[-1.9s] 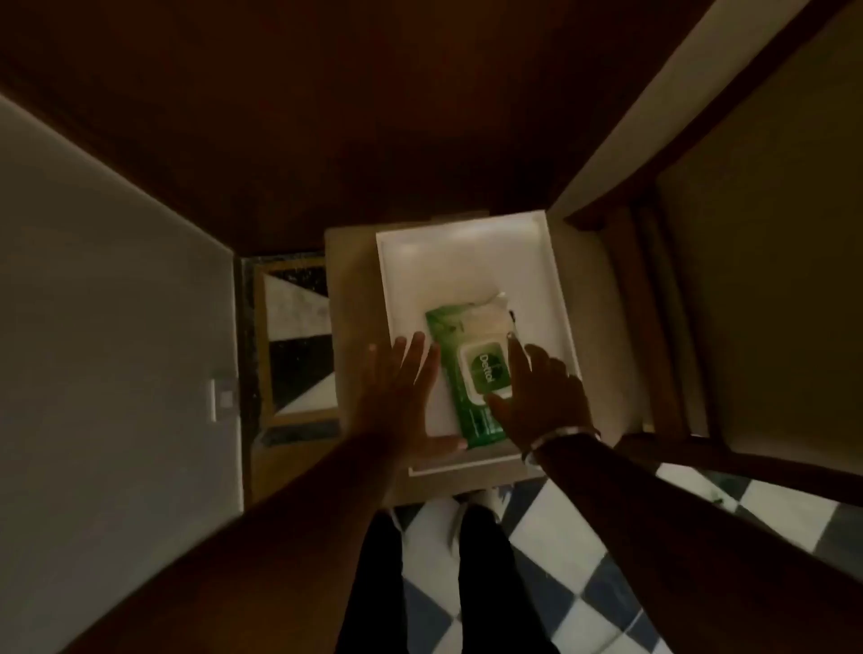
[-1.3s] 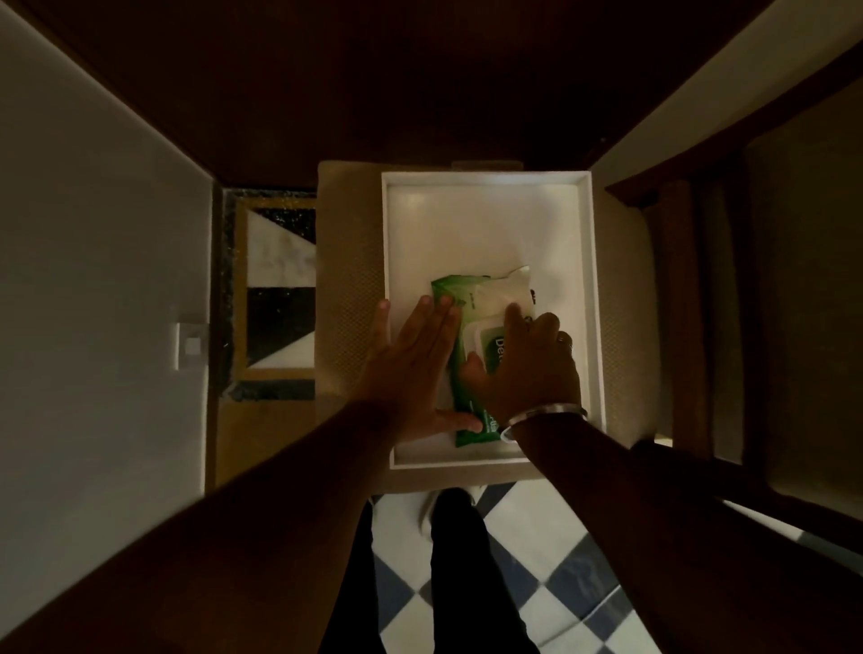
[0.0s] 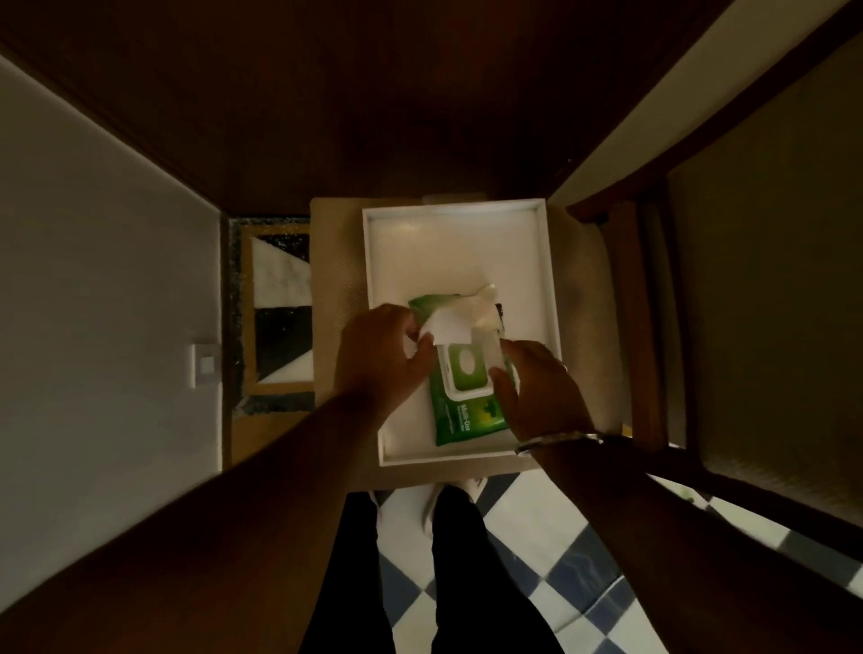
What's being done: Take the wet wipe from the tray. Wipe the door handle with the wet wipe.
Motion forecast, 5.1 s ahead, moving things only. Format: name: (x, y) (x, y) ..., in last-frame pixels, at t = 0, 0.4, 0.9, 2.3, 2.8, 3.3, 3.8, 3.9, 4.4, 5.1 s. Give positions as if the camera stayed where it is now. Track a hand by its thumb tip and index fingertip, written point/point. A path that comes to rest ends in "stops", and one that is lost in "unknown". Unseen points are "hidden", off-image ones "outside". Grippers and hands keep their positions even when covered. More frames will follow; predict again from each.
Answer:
white wet wipe: (446, 325) (408, 322) (197, 218) hidden hidden hidden hidden hidden hidden hidden
green Dettol wipes pack with flip lid: (462, 367) (465, 363) (450, 434) hidden hidden hidden hidden hidden hidden hidden
left hand: (430, 330)/(416, 335) (392, 317)/(388, 312) (131, 236)/(124, 214) unknown
right hand: (488, 365)/(496, 340) (452, 406)/(459, 352) (225, 188)/(258, 131) unknown

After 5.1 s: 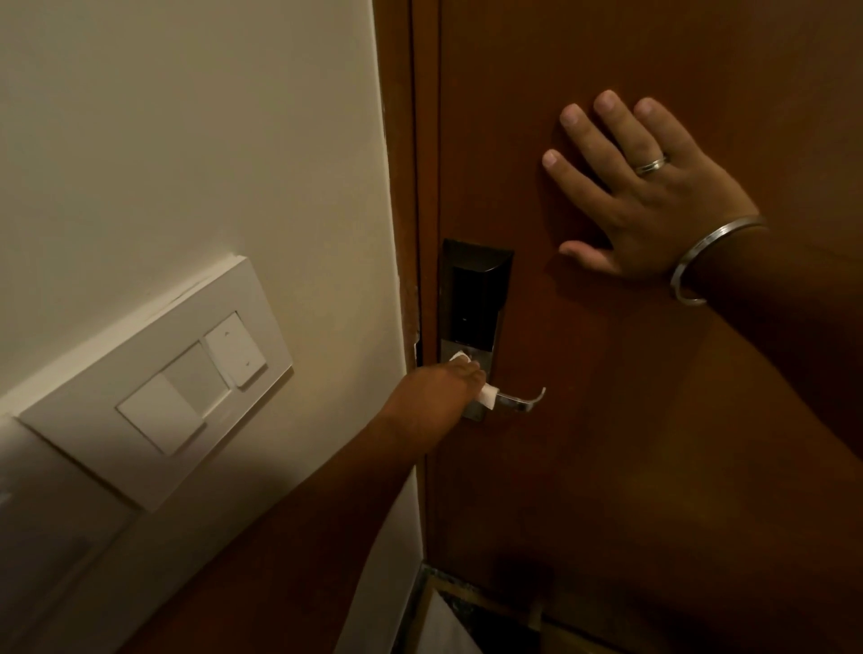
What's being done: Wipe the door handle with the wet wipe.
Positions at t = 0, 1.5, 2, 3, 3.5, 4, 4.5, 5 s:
white wet wipe: (480, 388) (525, 407) (520, 404) (483, 387) (485, 386) (497, 399) (484, 391) (480, 390)
left hand: (460, 397)/(483, 365) (527, 416)/(516, 404) (510, 419)/(505, 400) (470, 405)/(469, 373) (479, 390)/(480, 368) (500, 391)/(487, 391) (470, 405)/(473, 378) (468, 398)/(470, 376)

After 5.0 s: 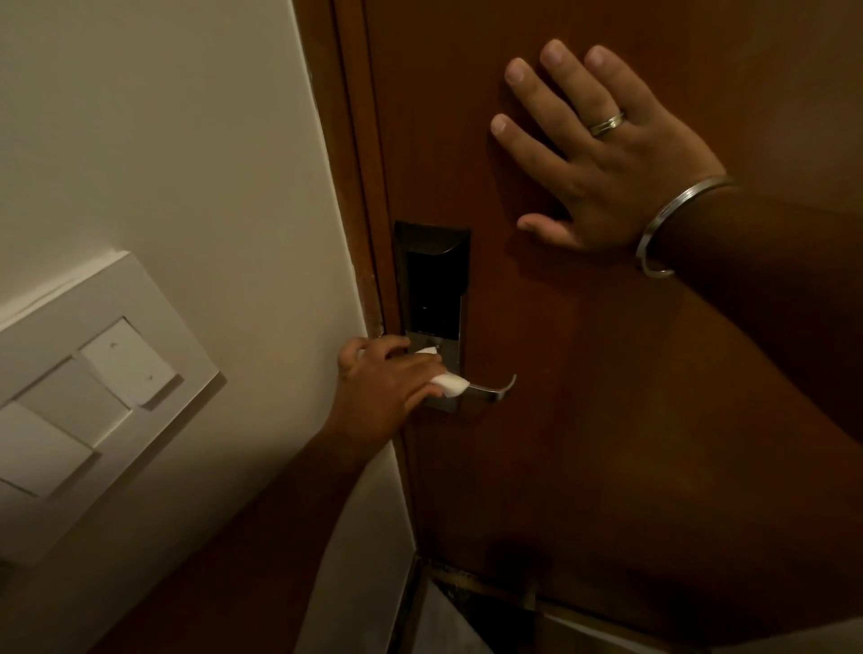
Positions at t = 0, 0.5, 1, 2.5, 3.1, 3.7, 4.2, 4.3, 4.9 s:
white wet wipe: (448, 382) (512, 385) (443, 359) (437, 371) (458, 385) (467, 388) (432, 370) (442, 372) (442, 372)
left hand: (435, 392)/(436, 368) (505, 401)/(488, 387) (439, 359)/(433, 360) (453, 406)/(438, 363) (445, 392)/(449, 373) (430, 406)/(442, 378) (415, 386)/(423, 358) (420, 398)/(431, 360) (419, 397)/(431, 363)

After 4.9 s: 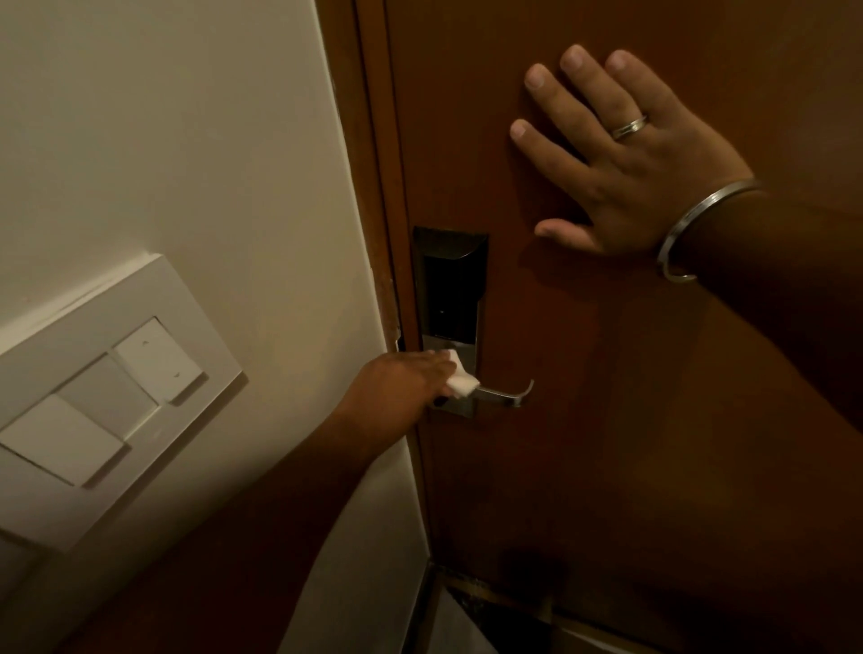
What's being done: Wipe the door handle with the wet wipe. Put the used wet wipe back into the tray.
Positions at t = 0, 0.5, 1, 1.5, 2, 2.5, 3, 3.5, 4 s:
white wet wipe: (458, 375) (439, 371) (467, 386) (549, 374) (455, 375) (467, 391) outside outside outside
left hand: (436, 400)/(448, 366) (435, 375)/(447, 367) (446, 392)/(462, 367) (542, 420)/(525, 418) (445, 396)/(452, 367) (457, 393)/(455, 384) outside outside outside
right hand: (536, 211)/(528, 96) (539, 212)/(531, 96) (537, 211)/(529, 94) (538, 212)/(527, 96) (538, 212)/(528, 98) (581, 270)/(561, 196) outside outside outside

